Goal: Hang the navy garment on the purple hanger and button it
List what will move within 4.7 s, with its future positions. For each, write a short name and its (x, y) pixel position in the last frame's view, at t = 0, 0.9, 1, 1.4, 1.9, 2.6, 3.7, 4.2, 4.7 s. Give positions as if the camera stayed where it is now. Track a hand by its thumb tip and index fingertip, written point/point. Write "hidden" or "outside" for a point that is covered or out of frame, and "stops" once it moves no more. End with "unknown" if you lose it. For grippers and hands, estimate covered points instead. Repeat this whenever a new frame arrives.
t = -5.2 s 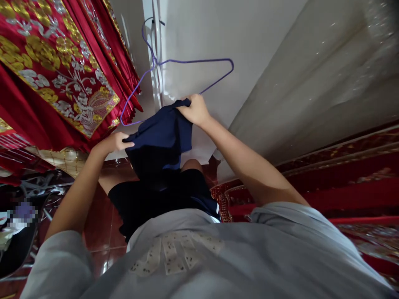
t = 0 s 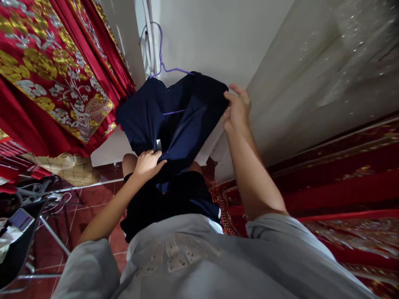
navy garment: (175, 123) (159, 126) (159, 125) (163, 125) (164, 122) (165, 126) (169, 125) (168, 125) (167, 155)
left hand: (165, 161)/(160, 159) (162, 165)/(153, 159) (164, 166)/(154, 161) (166, 165)/(167, 166) (182, 167)/(182, 170) (165, 102)/(165, 102) (122, 124)/(123, 128) (132, 131)/(134, 133) (154, 139)/(157, 138)
right hand: (227, 90)/(229, 86) (169, 156)/(169, 159) (168, 158)/(167, 160) (168, 158)/(168, 160) (174, 104)/(173, 109) (169, 101)/(166, 104) (177, 126)/(178, 130) (177, 128)/(180, 132) (167, 141)/(172, 143)

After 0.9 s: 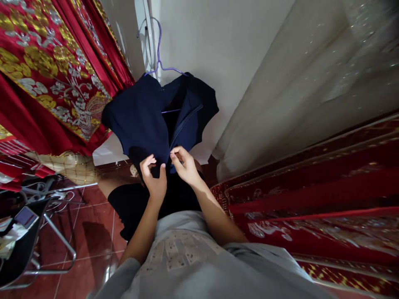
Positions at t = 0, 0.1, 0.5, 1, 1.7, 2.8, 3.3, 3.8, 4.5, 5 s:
navy garment: (159, 123) (159, 123) (163, 122) (165, 120) (166, 123) (170, 122) (169, 122) (168, 153) (163, 159) (168, 143)
left hand: (163, 163)/(154, 157) (165, 164)/(155, 158) (167, 162)/(167, 164) (183, 165)/(183, 168) (165, 99)/(165, 99) (122, 122)/(123, 127) (133, 129)/(135, 131) (155, 136)/(157, 136) (155, 137)/(157, 141) (150, 154)/(150, 151)
right hand: (170, 154)/(169, 156) (169, 155)/(168, 157) (169, 155)/(168, 158) (174, 100)/(173, 105) (169, 97)/(166, 100) (177, 123)/(179, 127) (178, 125)/(181, 130) (167, 139)/(172, 141) (162, 157)/(154, 149) (166, 102)/(162, 97)

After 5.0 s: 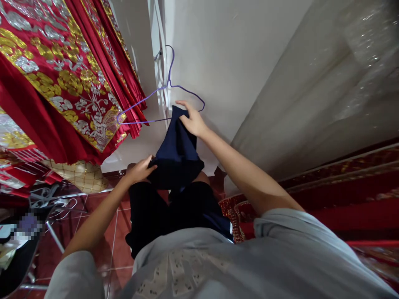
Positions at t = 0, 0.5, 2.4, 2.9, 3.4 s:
navy garment: (177, 154) (177, 146) (177, 134) (182, 133) (157, 166)
purple wire hanger: (169, 86) (186, 76) (168, 84) (172, 78) (144, 118)
left hand: (158, 164)/(158, 160) (141, 146)/(142, 147) (145, 104)/(143, 96) (167, 99)/(168, 85) (148, 111)/(157, 117)
right hand: (176, 115)/(172, 110) (201, 117)/(213, 122) unknown

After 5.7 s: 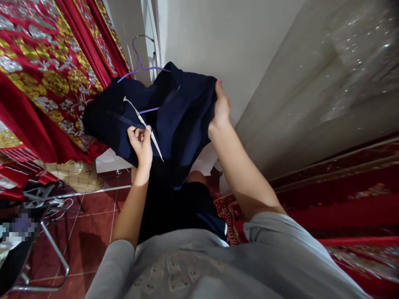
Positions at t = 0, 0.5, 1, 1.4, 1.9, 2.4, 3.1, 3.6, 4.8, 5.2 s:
navy garment: (163, 123) (170, 134) (150, 136) (152, 133) (153, 133) (160, 131) (160, 133) (158, 132) (166, 134) (167, 172)
purple wire hanger: (142, 70) (156, 85) (155, 90) stops
left hand: (149, 123)/(143, 131) (148, 157)/(151, 158) (159, 166)/(158, 174) (169, 170)/(162, 174) (164, 171)/(158, 174) (165, 169)/(160, 164) (166, 175)/(168, 173) (170, 174)/(172, 175) (126, 147)/(132, 154) (166, 141)/(167, 141)
right hand: (218, 78)/(198, 85) (227, 102)/(218, 103) (163, 171)/(166, 171) (172, 174)/(185, 187) (168, 173)/(172, 179) (178, 171)/(181, 178) (163, 175)/(167, 181) (165, 111)/(168, 118) (167, 146)/(168, 153) (162, 162)/(163, 153)

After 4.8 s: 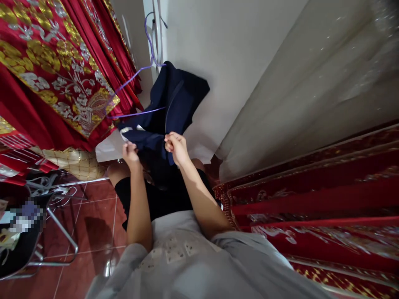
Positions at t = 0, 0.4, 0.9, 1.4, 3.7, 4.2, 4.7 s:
navy garment: (165, 120) (166, 160) (165, 145) (161, 135) (143, 166) (156, 113) (152, 119)
purple wire hanger: (153, 65) (153, 65) (153, 65) (154, 63) (140, 118) (191, 45) (156, 51)
left hand: (124, 135)/(130, 142) (166, 127)/(167, 127) (155, 154)/(153, 151) (125, 114)/(126, 116) (166, 115)/(149, 118) (129, 121)/(137, 126) (130, 159)/(126, 157)
right hand: (166, 133)/(168, 141) (162, 149)/(162, 140) (165, 99)/(165, 99) (177, 105)/(187, 108) (156, 131)/(155, 106) unknown

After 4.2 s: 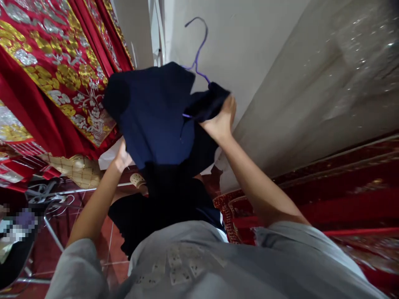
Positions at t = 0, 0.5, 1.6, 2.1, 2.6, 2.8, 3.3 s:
navy garment: (161, 123) (157, 129) (179, 127) (175, 126) (172, 126) (173, 127) (168, 129)
purple wire hanger: (195, 68) (164, 72) (172, 80) stops
left hand: (136, 130)/(142, 134) (134, 166)/(130, 163) (175, 163)/(175, 159) (178, 157)/(177, 154) (179, 157)/(179, 155) (179, 157)/(178, 155) (179, 162)/(179, 163)

